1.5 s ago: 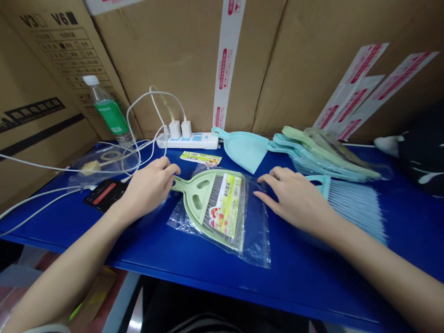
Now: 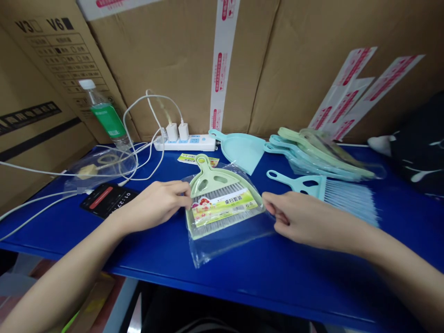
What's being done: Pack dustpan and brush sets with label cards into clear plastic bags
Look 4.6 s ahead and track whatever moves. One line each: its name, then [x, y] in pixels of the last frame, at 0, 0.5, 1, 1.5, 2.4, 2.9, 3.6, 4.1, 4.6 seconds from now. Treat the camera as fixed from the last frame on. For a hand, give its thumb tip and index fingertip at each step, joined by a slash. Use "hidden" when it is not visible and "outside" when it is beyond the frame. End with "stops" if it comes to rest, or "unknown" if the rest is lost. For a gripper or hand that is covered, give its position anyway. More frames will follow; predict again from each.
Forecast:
left hand: [182, 199]/[188, 213] [187, 194]/[191, 198] [202, 222]/[201, 217] [190, 209]/[195, 216] [201, 212]/[196, 215] [198, 211]/[194, 215] [188, 220]/[188, 228] [188, 219]/[188, 227] [186, 220]/[191, 231]
right hand: [285, 219]/[281, 218] [263, 215]/[271, 217] [254, 211]/[261, 218] [253, 207]/[261, 217] [249, 205]/[253, 205] [256, 207]/[253, 217] [259, 219]/[256, 226] [265, 233]/[267, 246] [260, 224]/[271, 238]

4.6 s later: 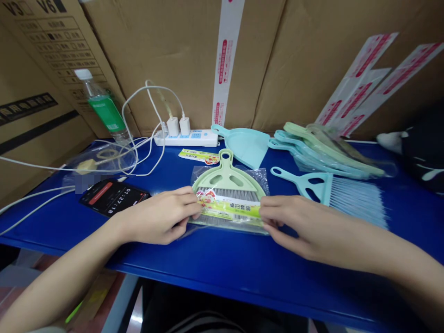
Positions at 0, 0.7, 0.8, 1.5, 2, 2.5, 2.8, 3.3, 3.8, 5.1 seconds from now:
left hand: [187, 217]/[192, 228] [199, 209]/[195, 217] [200, 207]/[196, 213] [196, 201]/[202, 205] [196, 203]/[218, 207] [204, 207]/[221, 206] [205, 207]/[221, 205] [186, 201]/[202, 203] [194, 198]/[187, 204] [188, 200]/[181, 205]
right hand: [264, 222]/[276, 237] [261, 217]/[278, 225] [258, 215]/[274, 223] [258, 210]/[251, 210] [261, 208]/[249, 207] [257, 212]/[228, 211] [258, 212]/[227, 209] [276, 210]/[256, 214] [265, 207]/[270, 218] [269, 207]/[273, 210]

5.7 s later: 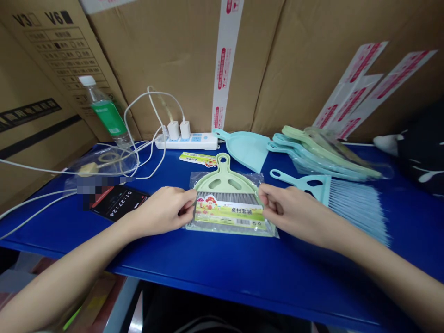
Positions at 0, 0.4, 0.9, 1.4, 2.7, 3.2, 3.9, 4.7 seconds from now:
left hand: [188, 209]/[182, 213] [189, 209]/[181, 213] [189, 209]/[181, 214] [189, 209]/[181, 215] [189, 211]/[181, 218] [189, 211]/[180, 218] [188, 212]/[180, 217] [198, 224]/[182, 229]

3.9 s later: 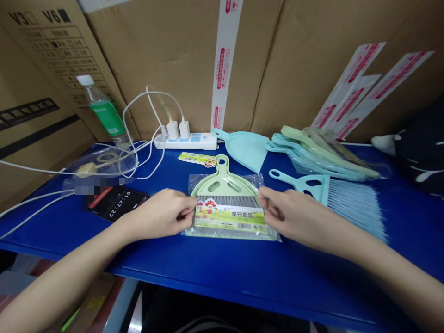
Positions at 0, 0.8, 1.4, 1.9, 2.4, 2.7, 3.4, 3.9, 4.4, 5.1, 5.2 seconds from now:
left hand: [187, 212]/[179, 218] [197, 224]/[181, 229] [197, 226]/[182, 236] stops
right hand: [268, 211]/[269, 212] [268, 202]/[268, 204] [268, 200]/[265, 203] stops

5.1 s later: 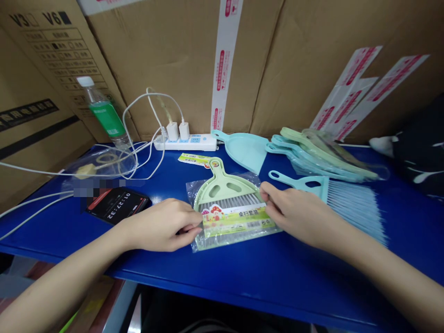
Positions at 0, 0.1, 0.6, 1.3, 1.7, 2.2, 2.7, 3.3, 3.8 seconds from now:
left hand: [197, 229]/[183, 237] [197, 229]/[183, 237] [197, 228]/[183, 237] [197, 228]/[183, 238] [196, 228]/[183, 238] [196, 228]/[183, 236] [197, 229]/[183, 236] [199, 233]/[183, 240] [202, 242]/[184, 246]
right hand: [269, 201]/[264, 203] [269, 201]/[264, 203] [269, 201]/[263, 203] [269, 202]/[262, 204] [264, 202]/[262, 205] [270, 206]/[263, 204] [271, 206]/[263, 204] [271, 203]/[262, 203] [259, 183]/[260, 176]

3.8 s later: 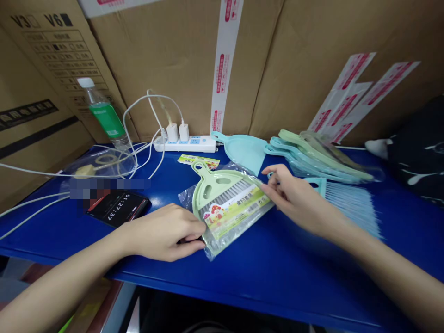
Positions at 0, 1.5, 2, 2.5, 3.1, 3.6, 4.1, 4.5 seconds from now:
green dustpan and brush set in clear bag: [228, 204] hidden hidden [319, 141] [331, 145] stops
light blue dustpan: [244, 152] [244, 152] [244, 152] [244, 152] [244, 152] [246, 159] [250, 192] [249, 202]
light blue hand brush: [323, 191] [323, 191] [323, 191] [323, 191] [323, 191] [366, 228] [359, 235] [320, 239]
left hand: [202, 244]/[185, 247] [205, 246]/[190, 253] [206, 246]/[190, 252] [209, 245]/[191, 251] [228, 188]/[239, 179] [238, 181]/[239, 184] [244, 229]/[254, 224] [206, 208]/[230, 200]

